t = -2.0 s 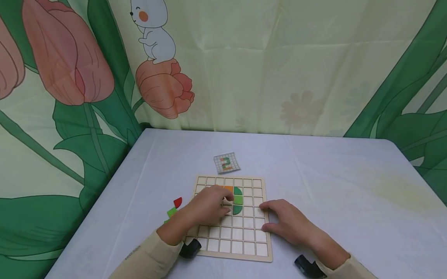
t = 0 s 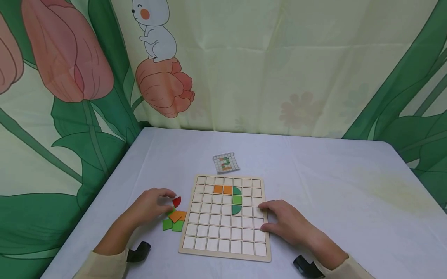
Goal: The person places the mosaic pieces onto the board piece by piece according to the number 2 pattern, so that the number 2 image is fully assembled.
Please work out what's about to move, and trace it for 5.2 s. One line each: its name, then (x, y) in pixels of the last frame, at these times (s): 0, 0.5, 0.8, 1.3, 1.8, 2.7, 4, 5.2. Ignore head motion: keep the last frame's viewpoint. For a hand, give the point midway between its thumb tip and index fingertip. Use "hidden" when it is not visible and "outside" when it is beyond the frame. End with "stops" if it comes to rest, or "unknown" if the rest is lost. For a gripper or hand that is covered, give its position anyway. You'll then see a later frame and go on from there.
orange square tile: (176, 216) (176, 216) (178, 215) (180, 213) (182, 209) (202, 205) (221, 209) (226, 209)
left hand: (176, 205) (176, 215) (179, 216) (181, 215) (184, 211) (204, 207) (223, 210) (228, 210)

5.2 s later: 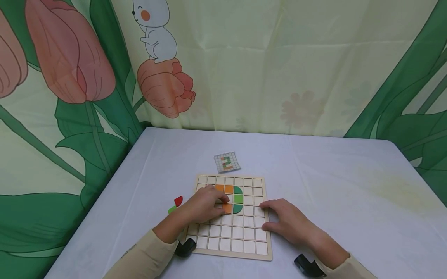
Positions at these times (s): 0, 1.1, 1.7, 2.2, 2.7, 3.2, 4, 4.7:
left hand: (229, 209) (201, 200) (180, 201) (181, 201) (182, 199) stops

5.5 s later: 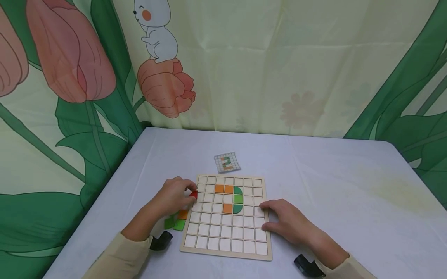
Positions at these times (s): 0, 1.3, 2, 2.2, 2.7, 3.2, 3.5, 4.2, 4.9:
red quarter-circle tile: (193, 195) (215, 205) (217, 207) stops
left hand: (198, 197) (220, 207) (222, 207) (223, 208) (216, 200) (200, 204) (194, 204) (186, 214) (185, 214)

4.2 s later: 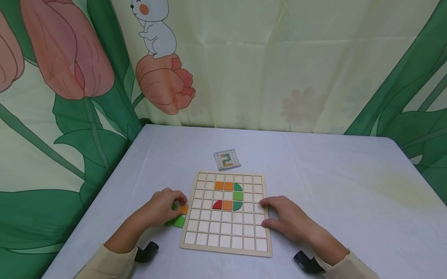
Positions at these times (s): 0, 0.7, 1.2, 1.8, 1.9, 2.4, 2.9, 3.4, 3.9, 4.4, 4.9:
orange square tile: (184, 210) (183, 209) (191, 208) (208, 215) (210, 217) (214, 217) stops
left hand: (186, 211) (185, 211) (194, 210) (210, 217) (212, 218) (216, 218) (217, 216) (218, 218) (217, 217) (205, 212) (188, 204)

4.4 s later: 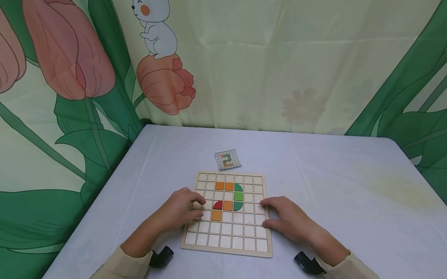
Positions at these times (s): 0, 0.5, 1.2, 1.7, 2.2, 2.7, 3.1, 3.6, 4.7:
light green square tile: (172, 207) (172, 207) (172, 207) (173, 208) (175, 207) (176, 205) (176, 204) (176, 203) (191, 207)
left hand: (206, 212) (189, 205) (176, 207) (173, 208) (174, 207) (176, 207) (175, 206) (175, 205) (192, 209)

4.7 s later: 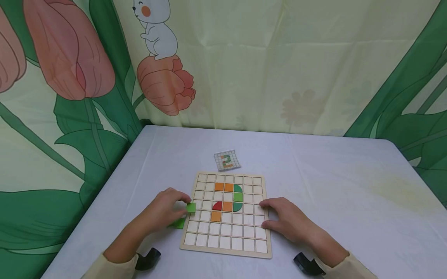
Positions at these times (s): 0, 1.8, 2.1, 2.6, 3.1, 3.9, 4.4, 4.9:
light green square tile: (191, 208) (211, 227) (213, 227) stops
left hand: (191, 210) (211, 229) (213, 229) (215, 229) (214, 229) (199, 217) (188, 216) (182, 220)

